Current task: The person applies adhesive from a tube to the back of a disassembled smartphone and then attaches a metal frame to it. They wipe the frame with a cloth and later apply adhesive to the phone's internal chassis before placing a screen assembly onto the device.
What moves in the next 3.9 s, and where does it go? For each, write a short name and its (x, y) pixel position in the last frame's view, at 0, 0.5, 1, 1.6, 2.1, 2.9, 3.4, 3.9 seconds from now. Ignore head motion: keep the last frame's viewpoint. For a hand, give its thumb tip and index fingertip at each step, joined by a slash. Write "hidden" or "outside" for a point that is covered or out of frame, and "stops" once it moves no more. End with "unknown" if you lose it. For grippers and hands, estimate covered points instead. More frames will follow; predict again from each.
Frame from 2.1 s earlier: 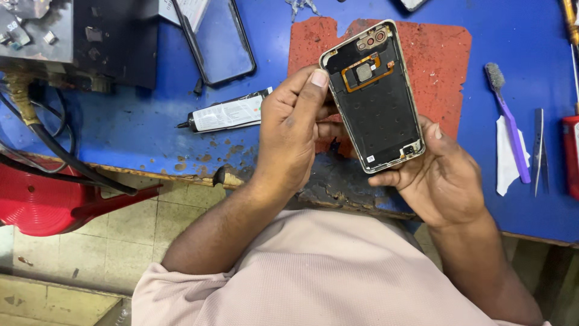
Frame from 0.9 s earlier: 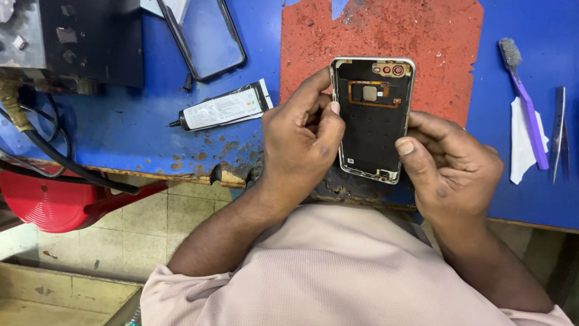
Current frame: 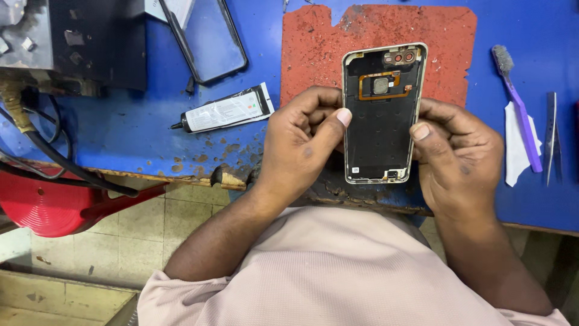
gold phone back cover: (382, 114) (369, 125) (362, 99) (365, 89) (418, 85) (340, 122) (339, 133) (361, 150)
small white cloth: (517, 146) (517, 146) (517, 146) (517, 146) (517, 146) (517, 146) (514, 118) (506, 173)
purple toothbrush: (519, 108) (519, 108) (519, 108) (519, 108) (519, 108) (519, 108) (523, 92) (541, 95)
left hand: (344, 115)/(350, 107) (328, 93)/(341, 92) (311, 79)/(324, 79) (333, 106)/(357, 95) (381, 153)/(379, 102) (315, 132)/(307, 52) (283, 95)/(344, 52) (317, 96)/(386, 88)
right hand: (420, 127)/(414, 111) (412, 133)/(404, 115) (384, 146)/(416, 92) (361, 148)/(409, 81) (455, 146)/(396, 106) (340, 186)/(376, 105) (503, 131)/(519, 124) (524, 144)/(525, 146)

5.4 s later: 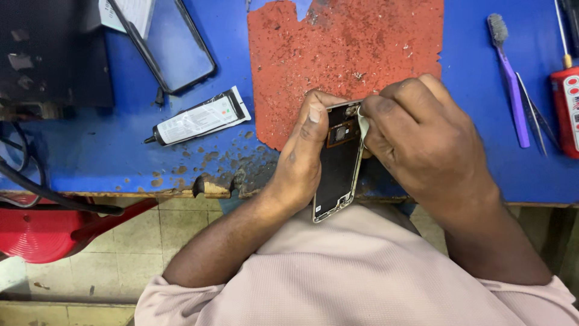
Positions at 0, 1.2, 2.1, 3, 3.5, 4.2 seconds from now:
gold phone back cover: (339, 161) (345, 155) (342, 159) (346, 161) (342, 155) (337, 129)
small white cloth: (364, 124) (431, 121) (358, 105) (384, 106) (509, 100) (488, 92)
left hand: (313, 108)/(348, 116) (300, 90)/(356, 100) (318, 104)/(342, 111) (318, 102)/(351, 111) (290, 85)/(358, 81) (267, 87)/(330, 50)
right hand: (373, 119)/(370, 105) (421, 121)/(432, 114) (366, 114)/(365, 104) (382, 112)/(383, 106) (514, 103)/(517, 100) (373, 180)/(389, 150)

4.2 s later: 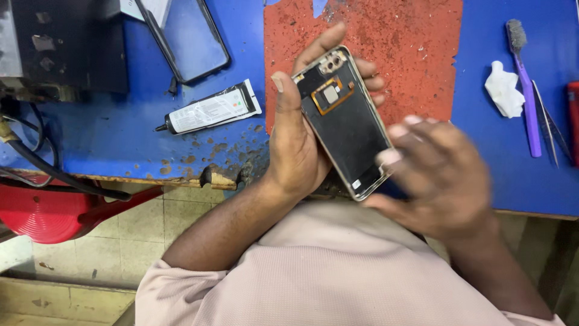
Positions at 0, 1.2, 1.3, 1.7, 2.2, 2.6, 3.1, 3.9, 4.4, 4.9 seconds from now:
gold phone back cover: (343, 124) (402, 83) (404, 83) (407, 89) (402, 102) (399, 101) (405, 107) (352, 108) (346, 103) (381, 65)
left hand: (273, 77)/(339, 43) (326, 80)/(340, 87) (326, 81)/(340, 89) (310, 82)/(322, 74) (324, 92)/(325, 75) (319, 92)/(317, 75) (325, 98)/(324, 84) (274, 76)/(292, 36) (279, 84)/(292, 38) (244, 81)/(237, 34)
right hand: (377, 178)/(395, 147) (441, 119)/(442, 80) (442, 119)/(444, 81) (443, 120)/(465, 98) (436, 127)/(463, 95) (456, 121)/(477, 106) (460, 126)/(477, 111) (400, 154)/(394, 137) (361, 153)/(391, 63) (390, 118)/(434, 7)

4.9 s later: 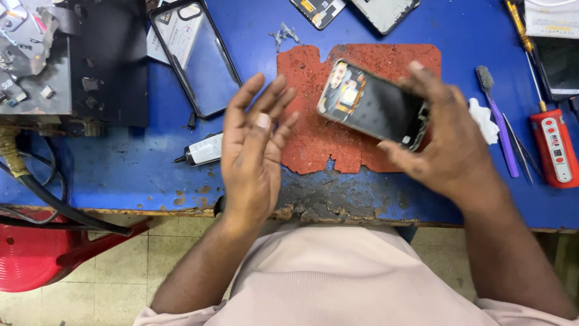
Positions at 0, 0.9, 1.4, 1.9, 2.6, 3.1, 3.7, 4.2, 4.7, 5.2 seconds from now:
gold phone back cover: (375, 106) (437, 85) (437, 83) (457, 71) hidden hidden hidden hidden hidden hidden
adhesive tube: (210, 149) (210, 149) (210, 149) (210, 149) (210, 149) (210, 149) (210, 149) (233, 151) (229, 166) (356, 174)
phone internal chassis: (385, 13) (385, 13) (385, 13) (385, 13) (385, 13) (412, 39) (459, 85) (358, 140) (328, 168) (341, 154)
left hand: (266, 117)/(259, 78) (194, 146)/(198, 141) (196, 145)/(200, 144) (197, 148)/(200, 144) (201, 148)/(204, 140) (201, 150)/(202, 143) (189, 155)/(187, 147) (226, 171)/(214, 140) (231, 187)/(204, 164) (307, 205)/(292, 175)
right hand: (383, 149)/(416, 65) (447, 127)/(474, 46) (443, 123)/(472, 44) (475, 111)/(505, 41) (459, 29)/(475, 12) unknown

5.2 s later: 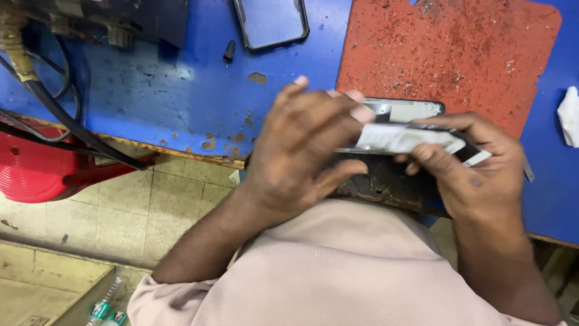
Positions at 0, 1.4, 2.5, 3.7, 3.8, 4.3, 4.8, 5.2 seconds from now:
adhesive tube: (412, 139) (394, 125) (396, 127) (398, 128) (398, 128) (402, 129) (405, 130) (408, 129)
phone internal chassis: (398, 112) (391, 125) (393, 126) (391, 127) stops
left hand: (356, 165)/(352, 126) (360, 158)/(368, 142) stops
right hand: (417, 147)/(419, 133) (412, 128)/(414, 118) (415, 129)/(414, 120) (422, 135)/(418, 124) (422, 135)/(419, 124) (427, 136)/(423, 125) (427, 135)/(425, 125) (428, 135)/(427, 127)

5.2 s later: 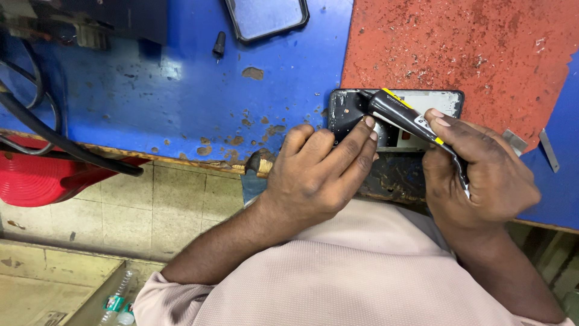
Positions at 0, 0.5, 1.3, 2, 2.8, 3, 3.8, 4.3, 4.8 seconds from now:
adhesive tube: (417, 123) (424, 124) (435, 124) (447, 123) (459, 122) (463, 123) (478, 126) (487, 126) (495, 128)
right hand: (441, 129)/(440, 122) (451, 129)/(450, 122) (458, 130)/(463, 127) (472, 124)/(476, 127) (493, 132)/(492, 128) (495, 128)/(496, 129) (514, 132)/(512, 130) (523, 138)/(522, 130) (529, 138)/(531, 136)

